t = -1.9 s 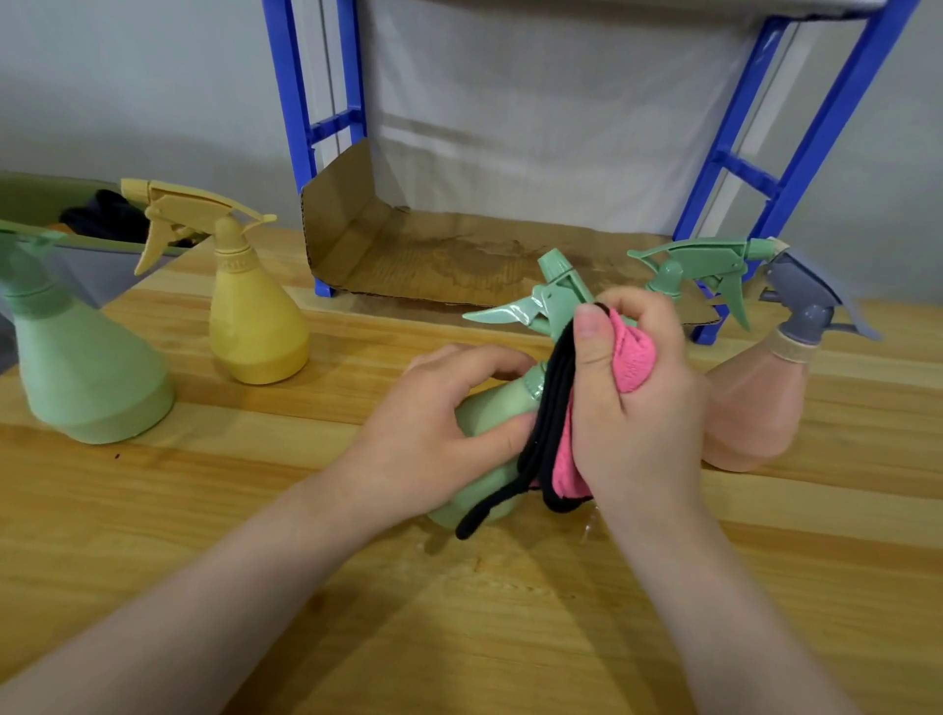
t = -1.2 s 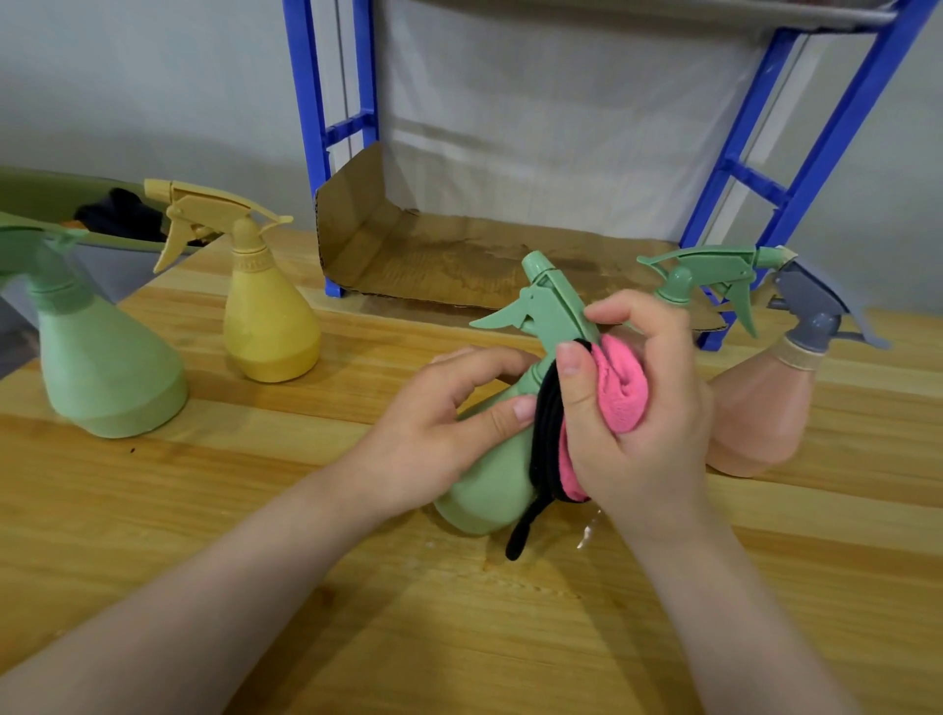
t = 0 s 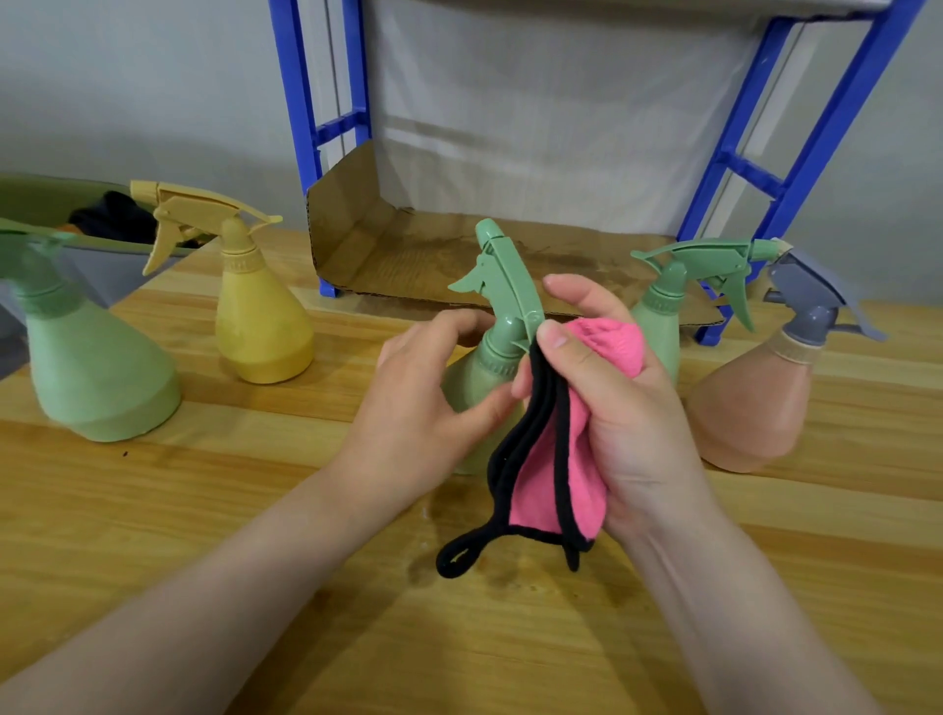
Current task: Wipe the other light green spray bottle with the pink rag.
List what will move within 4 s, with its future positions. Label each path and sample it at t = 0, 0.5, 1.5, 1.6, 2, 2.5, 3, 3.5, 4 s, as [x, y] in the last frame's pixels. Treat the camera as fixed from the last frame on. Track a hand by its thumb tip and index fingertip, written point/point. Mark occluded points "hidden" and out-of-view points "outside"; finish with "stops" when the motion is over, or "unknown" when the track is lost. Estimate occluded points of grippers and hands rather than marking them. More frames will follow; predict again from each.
light green spray bottle: [483, 380] [482, 386] [454, 499] [452, 498] [448, 500] [479, 435] [471, 422] [469, 409] [467, 411]
pink rag with black trim: [560, 435] [591, 390] [581, 408] [573, 407] [571, 423] [590, 409] [558, 428] [553, 434] [550, 421]
left hand: [524, 377]/[502, 322] [494, 348]/[511, 327] [516, 409]/[541, 449] [513, 408]/[534, 452] [515, 419]/[525, 461] [528, 395]/[518, 386] [515, 369]/[517, 360] [487, 344]/[512, 327] [487, 344]/[497, 321]
right hand: [530, 331]/[537, 283] [566, 316]/[583, 270] [544, 334]/[569, 363] [530, 349]/[563, 362] [543, 343]/[562, 381] [612, 309]/[594, 336] [593, 302]/[575, 384] [522, 349]/[505, 316] [507, 349]/[514, 341]

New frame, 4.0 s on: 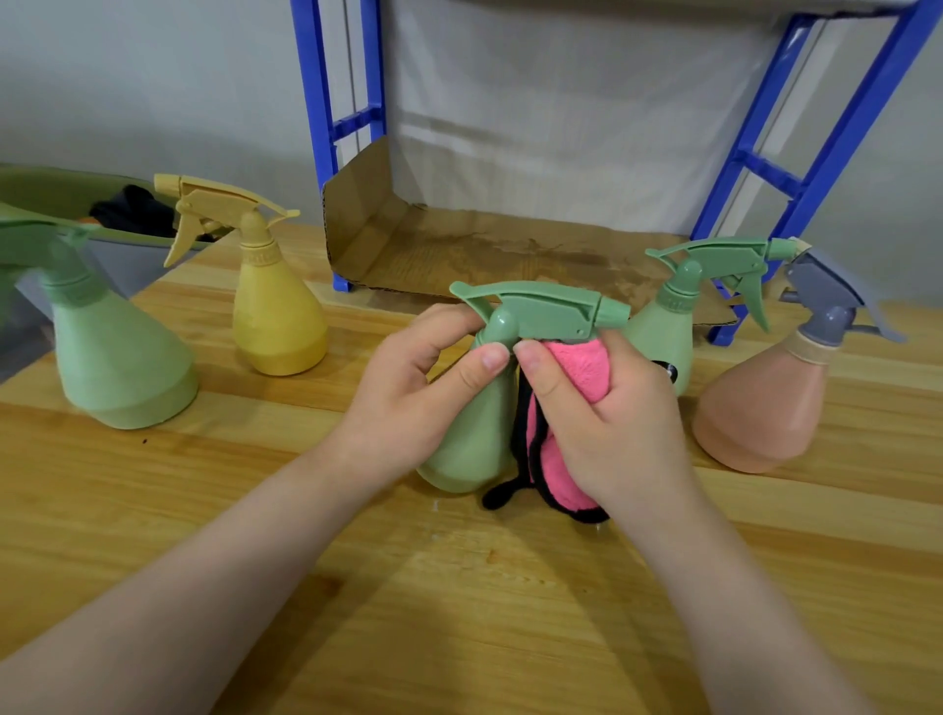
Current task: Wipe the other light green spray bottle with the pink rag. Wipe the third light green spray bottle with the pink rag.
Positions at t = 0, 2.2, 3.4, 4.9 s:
light green spray bottle: [480, 405] [520, 324] [712, 411] [697, 411]
light green spray bottle: [111, 335] [111, 335] [111, 335] [69, 342]
pink rag with black trim: [563, 416] [560, 473] [822, 547] [215, 480]
left hand: [502, 339]/[511, 317] [488, 250]/[526, 231] [757, 359]/[780, 326] [67, 318]/[43, 281]
right hand: [522, 343]/[528, 336] [572, 327]/[515, 398] [772, 498]/[783, 407] [212, 400]/[199, 381]

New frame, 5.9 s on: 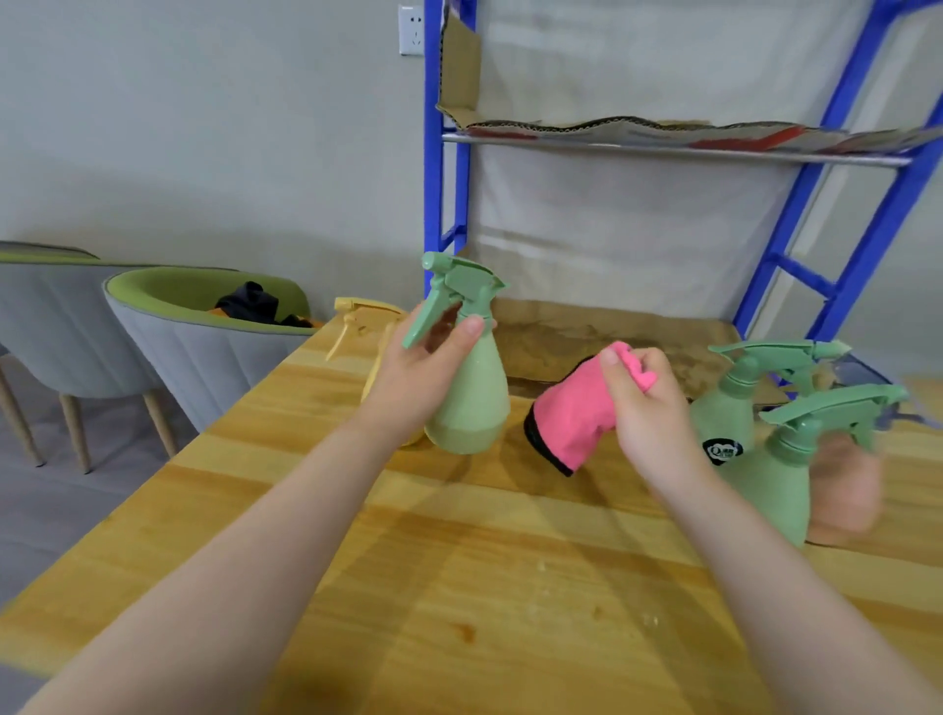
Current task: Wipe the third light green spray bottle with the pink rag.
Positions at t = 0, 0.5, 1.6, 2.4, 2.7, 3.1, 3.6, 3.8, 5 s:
light green spray bottle: [470, 366] [551, 378] [552, 412] [532, 389] [557, 430] [565, 444] [593, 418] [588, 417] [533, 378]
pink rag with black trim: [581, 408] [597, 391] [563, 419] [567, 429] [573, 441] [576, 445] [601, 420] [591, 419] [563, 435]
left hand: [477, 317]/[483, 300] [543, 336]/[546, 322] [544, 367]/[547, 349] [502, 336]/[523, 329] [556, 382]/[564, 369] [569, 391]/[574, 380] [582, 378]/[604, 389] [598, 395]/[605, 380] [497, 327]/[515, 317]
right hand: [606, 348]/[606, 372] [606, 357]/[608, 373] [544, 412]/[557, 364] [554, 412]/[555, 371] [553, 411]/[551, 379] [562, 410]/[556, 387] [587, 393]/[609, 388] [573, 403]/[598, 391] [548, 416]/[570, 363]

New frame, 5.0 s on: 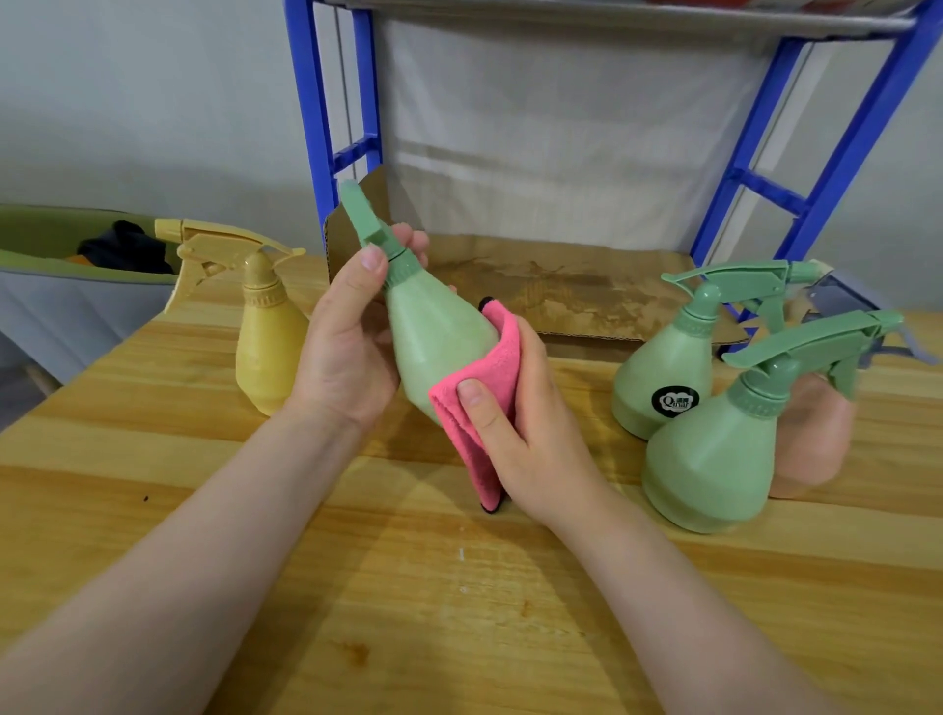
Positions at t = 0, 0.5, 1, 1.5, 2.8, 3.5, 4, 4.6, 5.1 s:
light green spray bottle: [432, 321] [476, 387] [470, 386] [428, 367] [462, 407] [494, 366] [449, 341] [442, 352] [498, 385]
pink rag with black trim: [483, 395] [491, 402] [479, 397] [460, 407] [490, 417] [501, 384] [473, 395] [478, 411] [491, 402]
left hand: [387, 255]/[414, 241] [486, 315]/[508, 304] [473, 306]/[503, 306] [405, 278]/[436, 293] [489, 323]/[516, 325] [490, 312]/[516, 299] [395, 267]/[441, 267] [397, 261]/[441, 269] [489, 303]/[505, 334]
right hand: [460, 372]/[493, 302] [473, 357]/[477, 308] [476, 361]/[475, 303] [450, 387]/[457, 332] [466, 364]/[457, 335] [485, 345]/[512, 318] [465, 372]/[492, 319] [464, 382]/[469, 331] [483, 355]/[492, 327]

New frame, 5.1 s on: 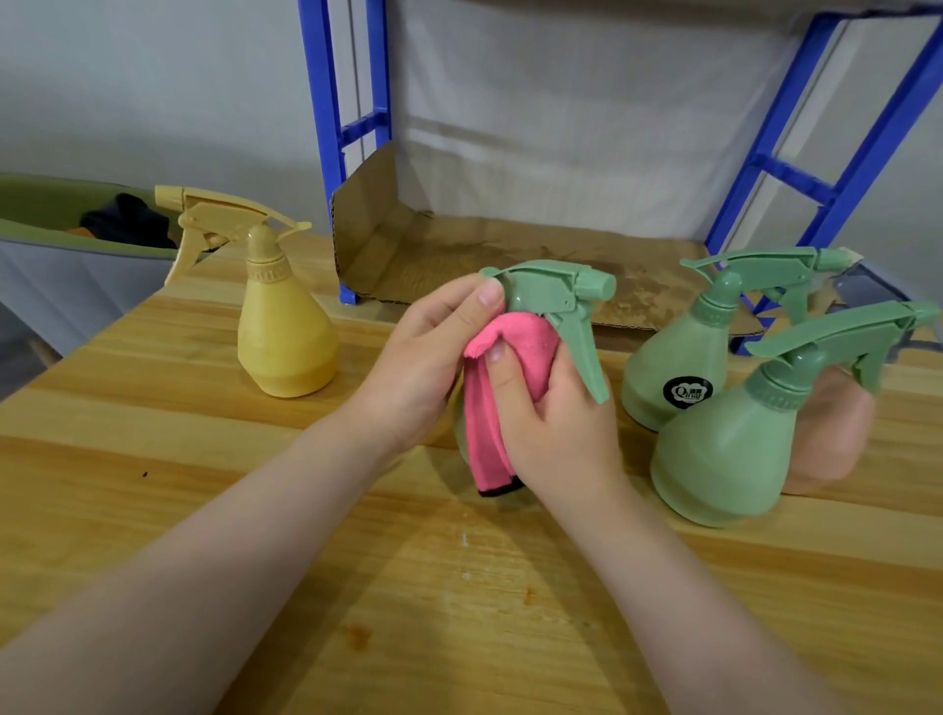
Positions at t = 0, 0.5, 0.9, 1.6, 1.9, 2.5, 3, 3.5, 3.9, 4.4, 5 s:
light green spray bottle: [508, 369] [488, 363] [445, 327] [463, 336] [480, 388] [525, 358] [513, 351] [455, 311] [456, 301] [469, 303] [518, 348]
pink rag with black trim: [501, 386] [485, 388] [496, 390] [514, 394] [494, 410] [529, 377] [514, 381] [496, 387] [505, 392] [506, 384] [607, 321]
left hand: [502, 282]/[516, 317] [467, 279]/[515, 292] [403, 250]/[417, 255] [448, 250]/[468, 261] [503, 309]/[514, 309] [503, 328]/[540, 291] [505, 289]/[531, 287] [356, 225]/[428, 222] [369, 219]/[430, 216] [440, 245]/[491, 254] [552, 321]/[563, 329]
right hand: [494, 338]/[503, 309] [468, 349]/[497, 298] [477, 363]/[502, 299] [499, 355]/[498, 316] [466, 371]/[477, 334] [518, 320]/[558, 289] [500, 331]/[537, 303] [472, 368]/[504, 298] [456, 396]/[510, 305] [466, 383]/[513, 301] [556, 281]/[593, 242]

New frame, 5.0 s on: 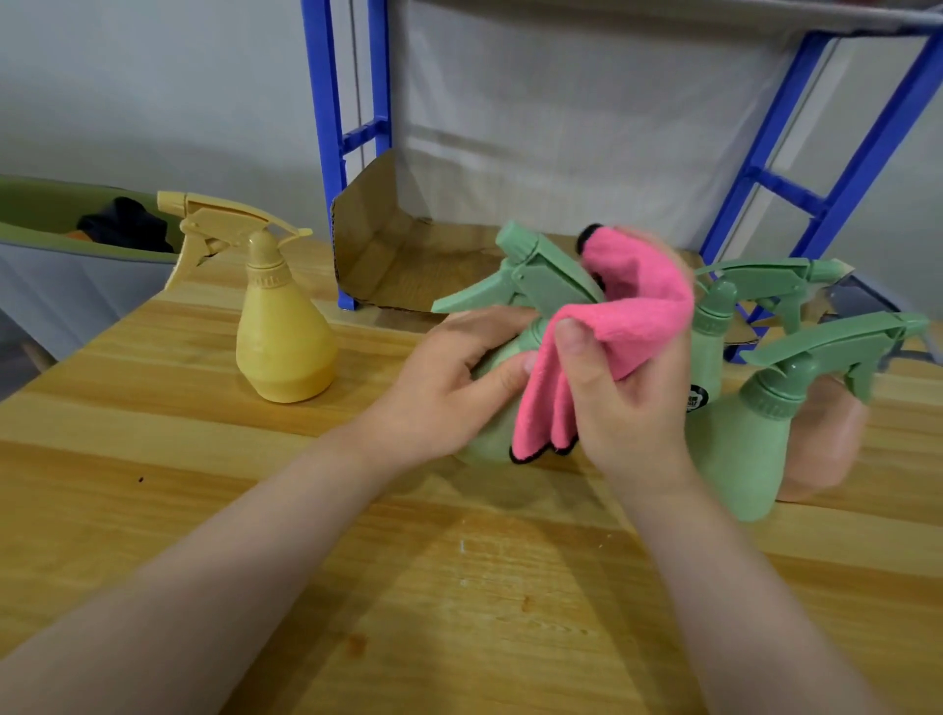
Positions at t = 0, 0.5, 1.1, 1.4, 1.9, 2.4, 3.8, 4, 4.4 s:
light green spray bottle: [516, 357] [520, 275] [538, 227] [549, 240] [610, 223] [587, 147] [577, 159] [591, 180] [574, 140]
pink rag with black trim: [604, 332] [601, 251] [641, 157] [647, 185] [781, 85] [844, 29] [779, 70] [724, 116] [715, 101]
left hand: [550, 331]/[561, 338] [574, 237]/[595, 243] [602, 146]/[598, 206] [625, 175]/[601, 206] [733, 119]/[670, 194] [678, 98]/[608, 93] [663, 79]/[637, 56] [674, 110]/[686, 69] [679, 62]/outside
right hand: [554, 292]/[590, 253] [549, 200]/[578, 167] [651, 22]/[640, 157] [614, 99]/[610, 103] outside/[780, 128] outside/[775, 36] outside outside/[728, 6] outside/[697, 108]

